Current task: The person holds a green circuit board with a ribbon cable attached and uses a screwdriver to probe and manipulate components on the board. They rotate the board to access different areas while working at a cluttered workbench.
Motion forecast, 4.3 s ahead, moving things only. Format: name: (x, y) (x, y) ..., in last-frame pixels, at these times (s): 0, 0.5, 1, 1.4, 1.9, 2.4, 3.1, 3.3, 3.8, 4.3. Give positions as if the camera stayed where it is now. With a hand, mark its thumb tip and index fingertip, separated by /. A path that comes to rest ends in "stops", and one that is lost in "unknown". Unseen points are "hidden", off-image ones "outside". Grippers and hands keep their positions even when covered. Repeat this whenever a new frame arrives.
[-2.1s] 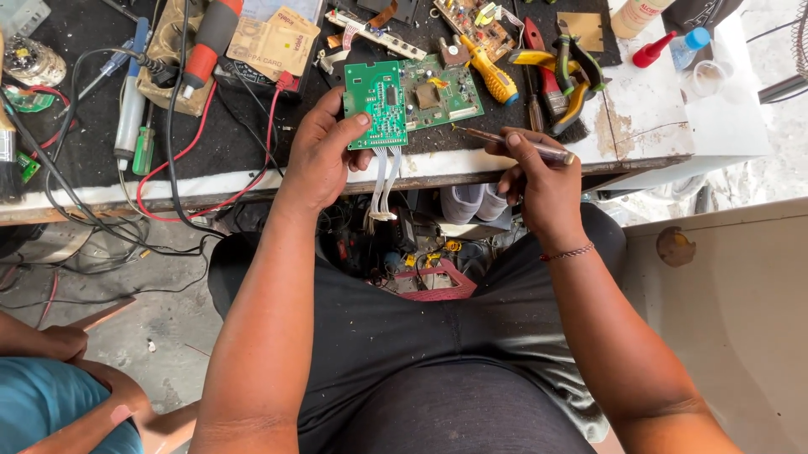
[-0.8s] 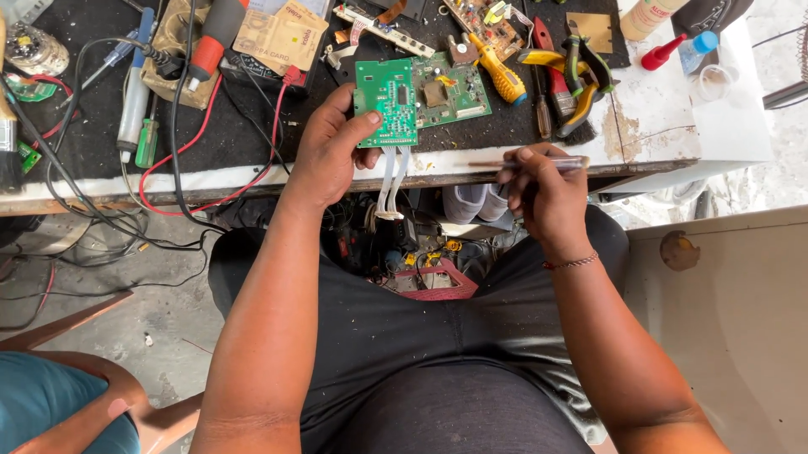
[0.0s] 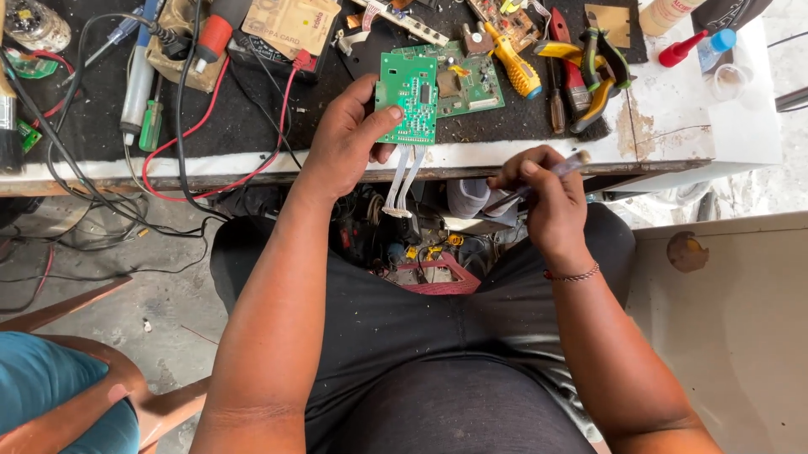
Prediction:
small green circuit board with ribbon cable: (408, 98) (413, 105) (415, 104) (412, 102) (416, 103) (428, 121) (411, 105) (411, 102) stops
screwdriver with translucent purple handle: (543, 180) (481, 158) (524, 150) (485, 144) (484, 226) (499, 140) (460, 239) (404, 318) (459, 265) (515, 211)
left hand: (398, 111)/(408, 90) (404, 113)/(415, 90) (409, 118)/(414, 103) (406, 115)/(411, 99) (408, 116)/(416, 97) (421, 130)/(428, 110) (398, 117)/(409, 89) (401, 116)/(412, 90) (405, 115)/(418, 92) (406, 111)/(418, 80)
right hand: (527, 167)/(522, 177) (457, 163)/(469, 168) (479, 166)/(486, 149) (469, 142)/(468, 135) (470, 234)/(462, 221) (452, 152)/(454, 131) (449, 250)/(430, 224) (431, 346)/(382, 351) (512, 236)/(490, 203) (498, 209)/(479, 198)

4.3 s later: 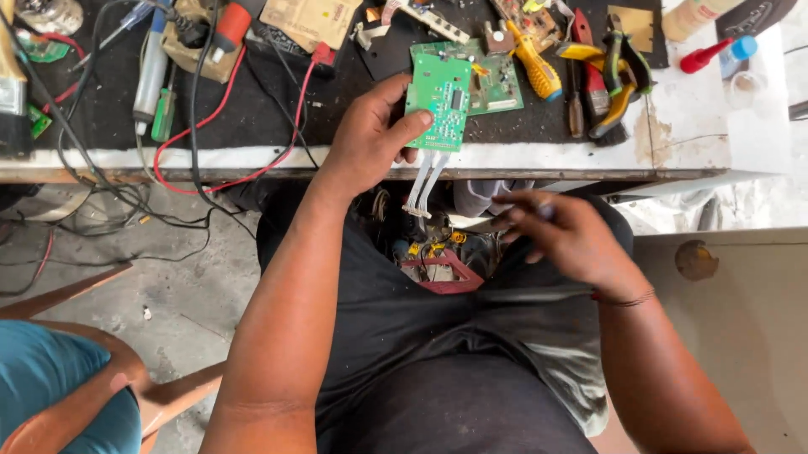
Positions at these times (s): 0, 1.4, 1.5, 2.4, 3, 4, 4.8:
small green circuit board with ribbon cable: (438, 102) (456, 110) (454, 108) (450, 104) (451, 104) (448, 115) (448, 117)
screwdriver with translucent purple handle: (530, 217) (533, 109) (532, 109) (529, 117) (534, 106) (483, 159) (485, 159)
left hand: (429, 113)/(441, 82) (439, 128)/(440, 79) (434, 121)/(434, 79) (412, 90)/(425, 73) (452, 143)/(436, 72) (457, 144)/(445, 79) (455, 146)/(445, 80)
right hand: (514, 214)/(494, 202) (492, 106)/(502, 90) (492, 105)/(502, 91) (478, 120)/(496, 105) (523, 108)/(513, 77) (474, 165)/(475, 137) (476, 169)/(480, 141)

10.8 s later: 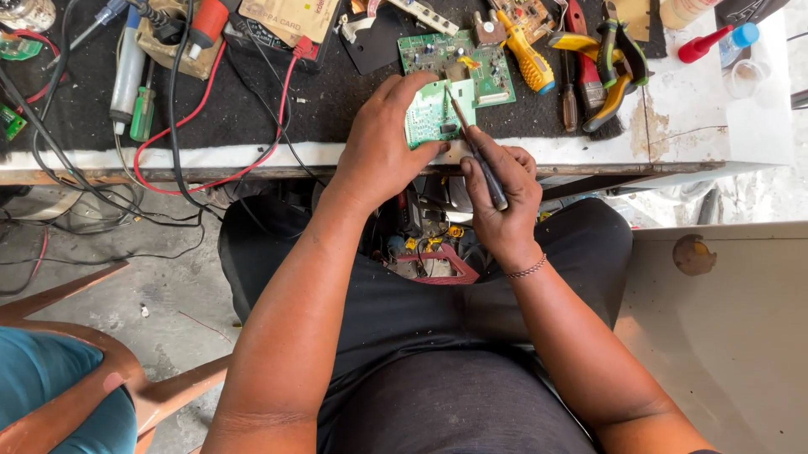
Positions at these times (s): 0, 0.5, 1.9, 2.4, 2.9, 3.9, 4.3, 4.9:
screwdriver with translucent purple handle: (477, 154) (478, 155) (481, 151) (481, 155) (480, 150) (498, 141) (541, 88) (525, 59)
left hand: (448, 143)/(437, 75) (447, 143)/(436, 74) (446, 145)/(437, 75) (446, 144)/(437, 75) (447, 145)/(436, 76) (445, 147)/(437, 78) (452, 161)/(456, 79) (445, 161)/(450, 81)
right hand: (467, 166)/(478, 133) (468, 166)/(477, 135) (471, 164)/(482, 135) (471, 170)/(480, 138) (469, 162)/(480, 130) (480, 146)/(491, 111) (453, 116)/(516, 73) (470, 89)/(486, 92)

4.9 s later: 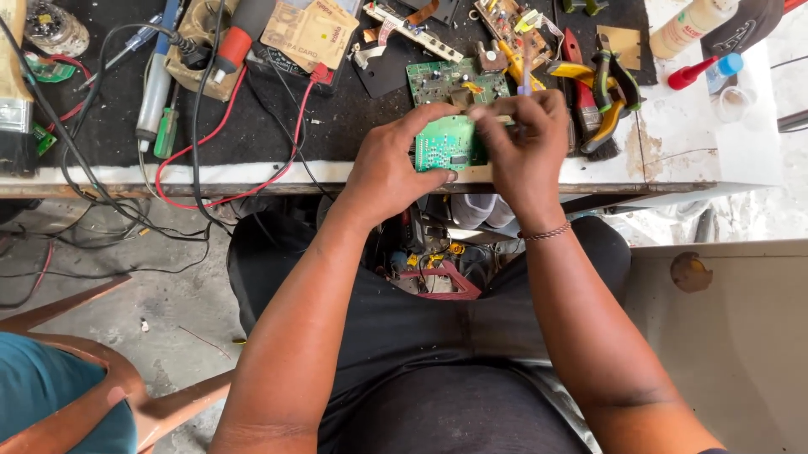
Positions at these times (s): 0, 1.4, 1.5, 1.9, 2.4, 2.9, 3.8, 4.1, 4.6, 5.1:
small green circuit board with ribbon cable: (451, 141) (452, 146) (453, 145) (452, 138) (466, 122) (461, 114) (478, 132) (498, 160) (449, 193) (446, 193)
screwdriver with translucent purple handle: (525, 86) (499, 83) (501, 83) (543, 80) (541, 93) (579, 96) (533, 132) (553, 156) (558, 187) (552, 183)
left hand: (451, 179)/(457, 105) (450, 185)/(446, 122) (450, 184)/(446, 121) (447, 180)/(440, 107) (451, 170)/(444, 80) (454, 168)/(444, 81) (440, 159)/(445, 120) (457, 172)/(464, 148) (405, 201)/(429, 187) (412, 201)/(431, 189)
right hand: (474, 112)/(490, 115) (444, 131)/(480, 128) (445, 129)/(480, 128) (521, 95)/(505, 106) (503, 115)/(510, 125) (519, 134)/(575, 71) (501, 134)/(503, 141) (519, 160)/(523, 153) (532, 185)/(534, 165) (522, 183)/(523, 168)

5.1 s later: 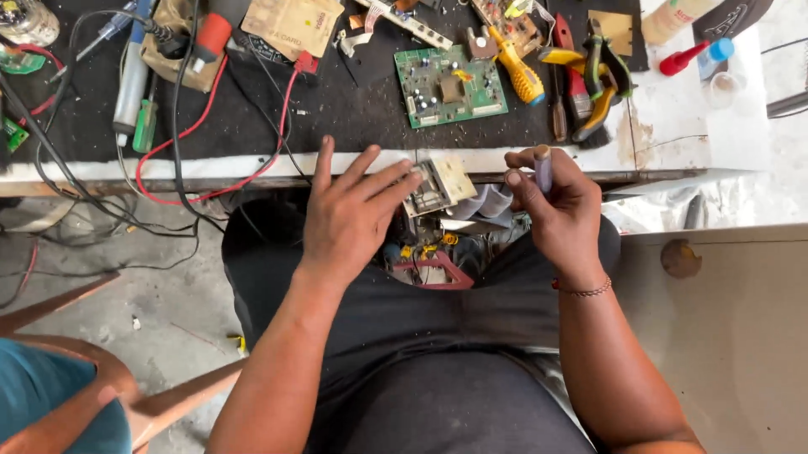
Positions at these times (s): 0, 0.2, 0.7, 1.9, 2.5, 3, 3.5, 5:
small green circuit board with ribbon cable: (437, 185) (451, 195) (463, 169) (434, 131) stops
screwdriver with translucent purple handle: (543, 173) (551, 173) (534, 160) (566, 120) (528, 144) (521, 150) (529, 142) (510, 162)
left hand: (402, 193)/(421, 182) (413, 195)/(438, 183) (433, 188)/(430, 161) (450, 175)/(414, 79) (453, 167)/(412, 78) (456, 167)/(413, 78) (458, 167)/(412, 80) (454, 172)/(415, 78)
right hand: (513, 173)/(514, 159) (516, 173)/(509, 158) (496, 173)/(492, 145) (514, 116)/(521, 109) (479, 127)/(482, 117) (474, 131)/(480, 119) (479, 131)/(485, 118) (469, 138)/(470, 133)

